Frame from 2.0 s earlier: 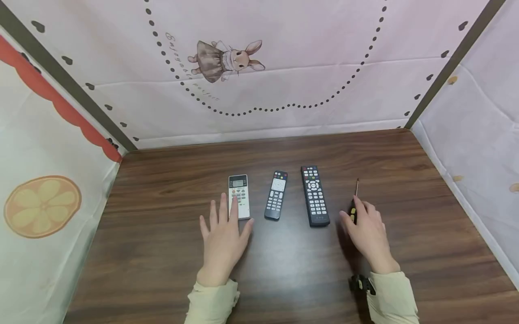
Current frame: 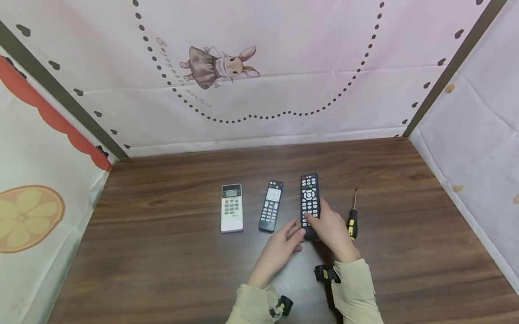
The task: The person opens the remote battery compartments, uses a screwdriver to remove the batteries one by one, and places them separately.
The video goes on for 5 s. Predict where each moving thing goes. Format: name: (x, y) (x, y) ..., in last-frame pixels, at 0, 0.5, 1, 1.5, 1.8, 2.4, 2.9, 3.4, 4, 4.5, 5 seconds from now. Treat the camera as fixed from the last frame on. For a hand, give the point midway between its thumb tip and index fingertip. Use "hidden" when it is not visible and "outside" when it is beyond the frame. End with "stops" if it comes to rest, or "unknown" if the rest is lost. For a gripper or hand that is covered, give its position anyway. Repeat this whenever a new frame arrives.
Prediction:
long black remote: (310, 205) (293, 196) (252, 194) (261, 194) (268, 199) (267, 201) (264, 200) (265, 199) (267, 201) (269, 199) (260, 199)
left hand: (288, 222) (280, 212) (249, 203) (249, 209) (255, 211) (255, 215) (252, 217) (253, 216) stops
right hand: (302, 204) (286, 199) (250, 213) (252, 212) (259, 212) (258, 218) (253, 219) (257, 219) (259, 219) (261, 219) (264, 214)

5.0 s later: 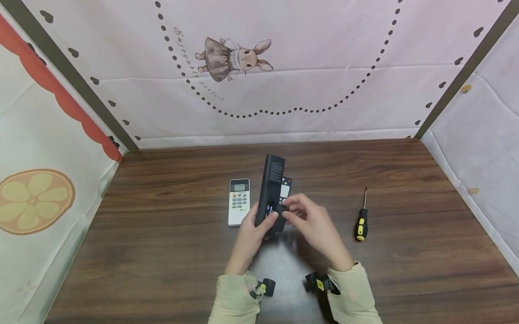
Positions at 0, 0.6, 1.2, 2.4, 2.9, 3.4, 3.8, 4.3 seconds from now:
long black remote: (270, 193) (271, 195) (272, 195) (268, 195) (262, 193) (263, 193) (256, 188) (248, 186)
black and yellow screwdriver: (362, 217) (362, 217) (362, 217) (362, 217) (363, 216) (345, 202) (325, 205) (305, 223)
long remote's black battery cover: (281, 214) (321, 206) (334, 211) (338, 215) stops
left hand: (264, 206) (264, 206) (263, 205) (258, 203) (251, 200) (252, 200) (247, 199) (247, 200)
right hand: (274, 208) (312, 198) (326, 201) (346, 204) (349, 210) (332, 200) (309, 203) (287, 221)

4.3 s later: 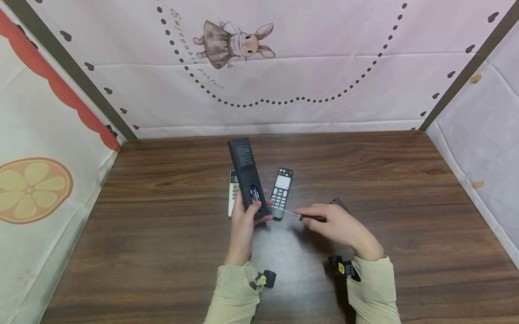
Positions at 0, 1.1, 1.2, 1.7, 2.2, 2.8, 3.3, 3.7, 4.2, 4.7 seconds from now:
long black remote: (248, 178) (248, 176) (245, 176) (238, 177) (233, 180) (239, 182) (258, 184) (262, 186) (270, 191) (276, 193)
black and yellow screwdriver: (307, 217) (292, 222) (290, 224) (287, 220) (284, 218) (299, 212) (294, 211) (292, 212) (298, 217) (304, 216)
left hand: (247, 193) (249, 193) (247, 193) (241, 190) (236, 189) (235, 188) (244, 191) (248, 193) (258, 198) (263, 200)
right hand: (288, 214) (275, 219) (273, 219) (270, 217) (267, 215) (279, 211) (277, 209) (276, 210) (280, 213) (285, 214)

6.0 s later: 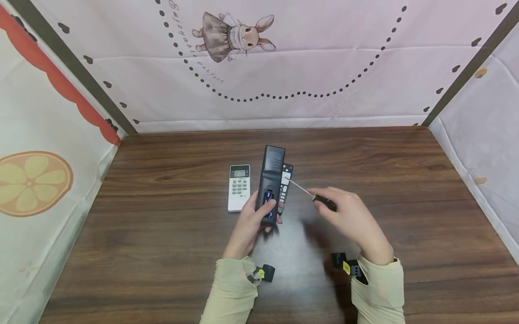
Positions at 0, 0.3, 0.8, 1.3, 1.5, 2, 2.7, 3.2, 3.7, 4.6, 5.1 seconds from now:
long black remote: (270, 184) (283, 188) (316, 183) (330, 181) (332, 179) (334, 177) (334, 176) (326, 178) (323, 185) (318, 198) (319, 197)
black and yellow screwdriver: (319, 199) (340, 195) (361, 194) (365, 195) (365, 194) (366, 194) (369, 196) (371, 197) (359, 210) (356, 211) (357, 206)
left hand: (264, 194) (274, 197) (303, 191) (314, 185) (317, 184) (321, 184) (321, 183) (314, 181) (312, 187) (300, 200) (309, 203)
right hand: (300, 197) (319, 190) (338, 189) (341, 189) (342, 189) (345, 188) (348, 189) (350, 189) (340, 200) (337, 201) (344, 200)

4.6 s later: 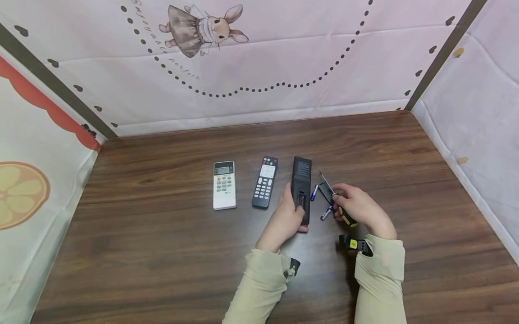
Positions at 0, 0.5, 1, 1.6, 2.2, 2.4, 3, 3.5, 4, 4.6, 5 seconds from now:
left hand: (284, 193) (293, 196) (296, 205) (297, 206) (287, 188) (276, 182) (263, 186) (259, 194) (257, 195) (261, 190) (255, 188)
right hand: (321, 192) (327, 190) (325, 187) (322, 187) (324, 180) (323, 178) (308, 176) (295, 178) (287, 175) (280, 176) (269, 178)

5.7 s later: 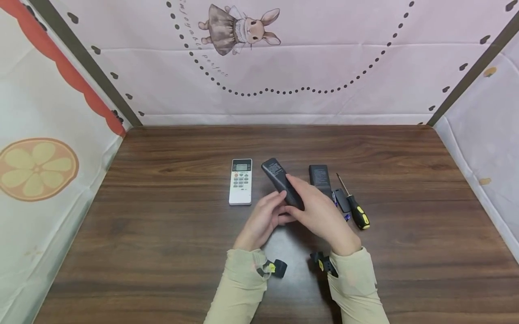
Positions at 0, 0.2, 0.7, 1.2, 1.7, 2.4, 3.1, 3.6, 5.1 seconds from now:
short black remote: (284, 184) (282, 185) (278, 191) (279, 198) (282, 203) (280, 200) (283, 202) (282, 203) (279, 197)
right hand: (276, 191) (277, 191) (273, 200) (274, 202) (276, 206) (284, 191) (293, 188) (290, 188) (341, 192)

